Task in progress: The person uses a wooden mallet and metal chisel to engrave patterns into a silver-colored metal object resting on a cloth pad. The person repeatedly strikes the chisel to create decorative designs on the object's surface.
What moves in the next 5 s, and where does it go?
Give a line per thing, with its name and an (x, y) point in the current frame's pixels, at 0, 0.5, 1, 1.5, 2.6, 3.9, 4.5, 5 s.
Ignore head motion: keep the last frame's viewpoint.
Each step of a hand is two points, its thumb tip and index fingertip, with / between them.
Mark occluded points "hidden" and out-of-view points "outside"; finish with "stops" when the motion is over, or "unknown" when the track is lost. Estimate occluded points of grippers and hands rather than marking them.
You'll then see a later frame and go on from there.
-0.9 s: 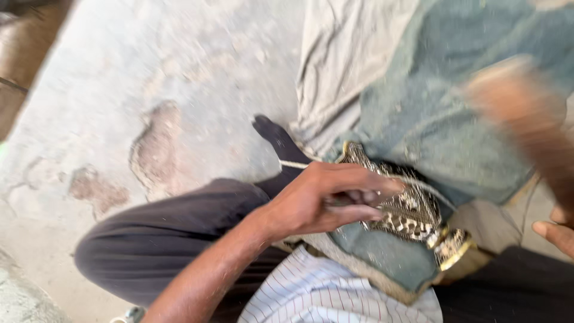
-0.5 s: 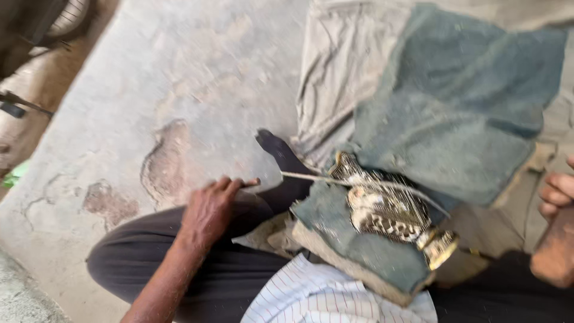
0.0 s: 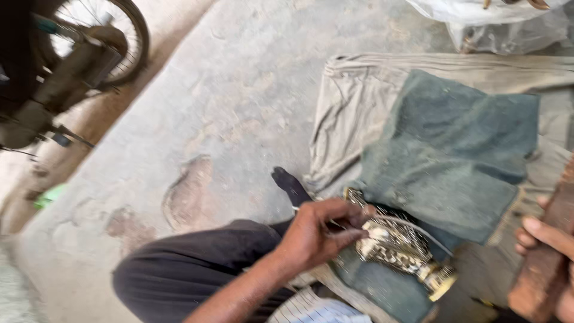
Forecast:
wooden mallet: (549, 251) outside outside outside outside outside outside outside
metal chisel: (362, 215) (398, 216) (414, 237) (420, 243) (426, 247) (419, 234) (424, 240) (422, 235)
left hand: (364, 234)/(364, 220) (390, 247)/(395, 218) (403, 263)/(421, 234) (401, 268)/(428, 236) (405, 267)/(435, 240) (404, 261)/(425, 220) (406, 263)/(430, 227) (406, 260)/(426, 231)
right hand: (527, 217)/(543, 200) outside outside outside outside outside outside outside

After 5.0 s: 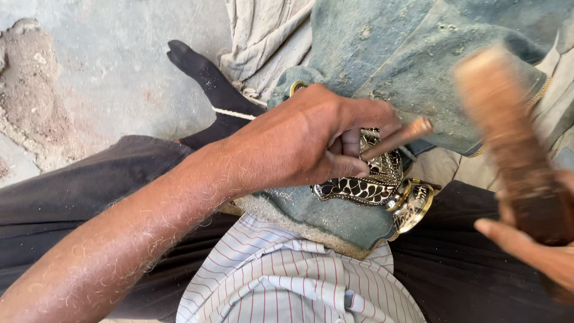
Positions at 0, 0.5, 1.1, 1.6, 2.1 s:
wooden mallet: (516, 148) (547, 155) (487, 127) (547, 135) (545, 185)
left hand: (369, 175)/(403, 134) (371, 175)/(406, 120) (370, 176)/(396, 135) (372, 173)/(408, 126) (375, 172)/(403, 128)
right hand: (506, 211)/(523, 217) (496, 181)/(504, 182) (488, 185)/(500, 163) (501, 184)/(516, 159) (496, 191)/(502, 184)

